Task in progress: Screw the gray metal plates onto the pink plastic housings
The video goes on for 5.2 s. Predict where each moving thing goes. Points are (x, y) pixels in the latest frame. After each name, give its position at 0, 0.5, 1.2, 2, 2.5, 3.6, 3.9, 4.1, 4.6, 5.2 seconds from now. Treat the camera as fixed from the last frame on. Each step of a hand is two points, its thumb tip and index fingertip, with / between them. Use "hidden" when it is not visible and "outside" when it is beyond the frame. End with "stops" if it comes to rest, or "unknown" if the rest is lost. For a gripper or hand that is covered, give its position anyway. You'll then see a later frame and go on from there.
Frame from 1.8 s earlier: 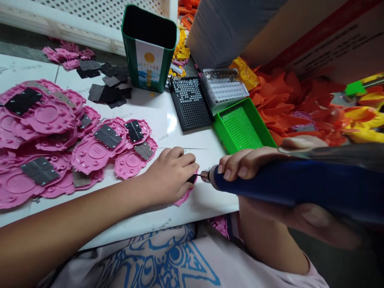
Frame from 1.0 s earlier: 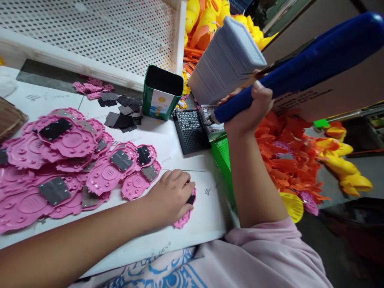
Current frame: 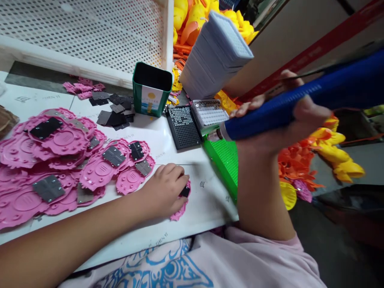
blue electric screwdriver: (306, 100) (275, 193) (270, 192) (268, 202) (266, 205) (273, 67) (272, 62) (281, 61) (273, 168) (265, 175)
pink housing with black plate: (181, 202) (181, 203) (182, 202) (182, 201) (183, 202) (188, 192) stops
right hand: (294, 100)/(286, 83) (292, 211)/(270, 194) (289, 209)/(270, 188) (285, 219)/(271, 178) (273, 241)/(258, 181) (242, 78)/(234, 81) (238, 77)/(231, 84) (248, 74)/(240, 80) (289, 175)/(269, 144) (268, 188)/(261, 156)

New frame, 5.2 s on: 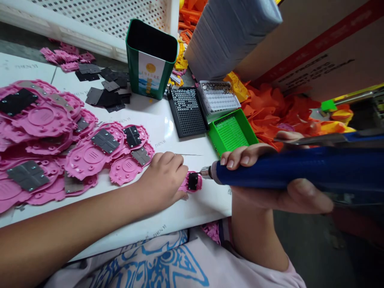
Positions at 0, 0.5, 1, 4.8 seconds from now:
blue electric screwdriver: (297, 170) (337, 181) (305, 151) hidden
pink housing with black plate: (190, 182) (189, 182) (189, 208) hidden
left hand: (186, 195)/(183, 174) (185, 197)/(183, 173) (187, 226)/(181, 187) outside
right hand: (299, 186)/(293, 144) (321, 208)/(274, 162) (299, 155)/(300, 132) unknown

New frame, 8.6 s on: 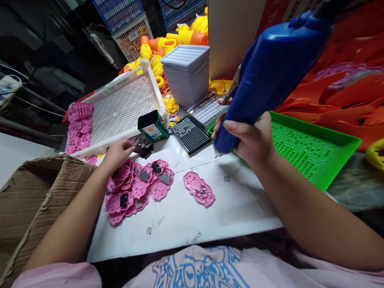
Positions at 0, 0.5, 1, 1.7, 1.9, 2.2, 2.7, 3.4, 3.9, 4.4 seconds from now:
blue electric screwdriver: (270, 84) (268, 80) (271, 77) (260, 87) (258, 91) (256, 93) (250, 99) (248, 104) stops
gray metal plate: (133, 144) (176, 164) (208, 190) (207, 190) (206, 191) stops
left hand: (136, 148)/(134, 149) (170, 171)/(177, 166) (211, 199)/(213, 195) (202, 194)/(203, 191) (206, 195)/(203, 194) (205, 195)/(205, 194) (202, 196)/(206, 196) (202, 196)/(206, 197) stops
right hand: (219, 123)/(226, 125) (219, 122)/(227, 121) (224, 123)/(226, 122) (218, 123)/(226, 120) (217, 121)/(226, 123) (218, 123)/(228, 127) (219, 124)/(224, 111) (218, 123)/(227, 128) (217, 123)/(224, 130) (217, 124)/(223, 123)

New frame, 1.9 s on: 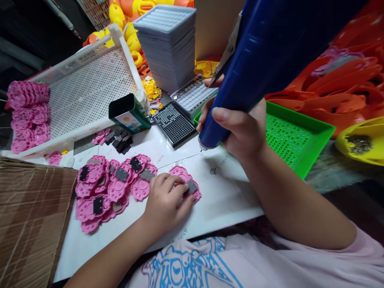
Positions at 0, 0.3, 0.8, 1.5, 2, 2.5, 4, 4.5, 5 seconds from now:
blue electric screwdriver: (264, 60) (260, 65) (250, 74) (247, 81) (249, 79) (247, 76) (245, 82) (230, 4) (179, 26)
gray metal plate: (191, 188) (192, 188) (191, 190) (190, 191) (190, 190) (190, 190) (190, 190) (186, 188) (183, 190)
left hand: (192, 192)/(189, 191) (190, 192)/(191, 191) (187, 194)/(191, 193) (187, 194)/(192, 194) (187, 193)/(190, 194) (188, 192)/(189, 196) (188, 193)/(190, 197) (184, 189)/(187, 196) (179, 190)/(183, 196)
right hand: (206, 107)/(216, 109) (206, 109)/(217, 115) (207, 110)/(213, 93) (206, 110)/(216, 116) (206, 109)/(213, 119) (205, 111)/(212, 109) (207, 112)/(213, 119) (189, 75)/(200, 80) (160, 62)/(168, 66)

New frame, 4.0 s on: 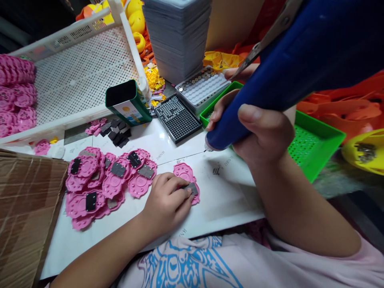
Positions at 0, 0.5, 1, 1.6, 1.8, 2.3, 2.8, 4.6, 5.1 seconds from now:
blue electric screwdriver: (291, 68) hidden outside outside outside (205, 152) (221, 157) (189, 186) (193, 152)
left hand: (189, 192)/(191, 197) (185, 189)/(187, 196) (180, 189)/(183, 195) (182, 190)/(184, 195) (182, 190)/(184, 195) (185, 190)/(186, 195) (185, 191)/(188, 193) (186, 190)/(185, 196) (187, 195)/(188, 196)
right hand: (230, 105)/(234, 115) (215, 55)/(227, 63) (170, 41)/(179, 47) (168, 46)/(177, 49) (178, 28)/(184, 40) (210, 170)/(200, 122) (238, 179)/(210, 128) (196, 222)/(189, 161) (196, 158)/(178, 120)

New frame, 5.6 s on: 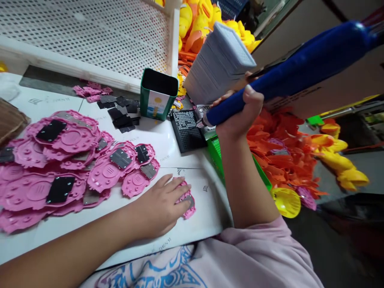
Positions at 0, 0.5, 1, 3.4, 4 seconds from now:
blue electric screwdriver: (285, 76) (274, 75) (276, 74) (252, 140) (255, 82)
gray metal plate: (188, 201) (189, 201) (187, 198) (187, 192) (188, 194)
left hand: (178, 212)/(189, 203) (178, 204)/(188, 200) (180, 204)/(186, 196) (188, 224)/(185, 196) (183, 222)/(191, 195)
right hand: (249, 89)/(244, 88) (240, 87)/(234, 91) (247, 84)/(239, 91) (282, 122)/(272, 102) (241, 86)/(233, 84)

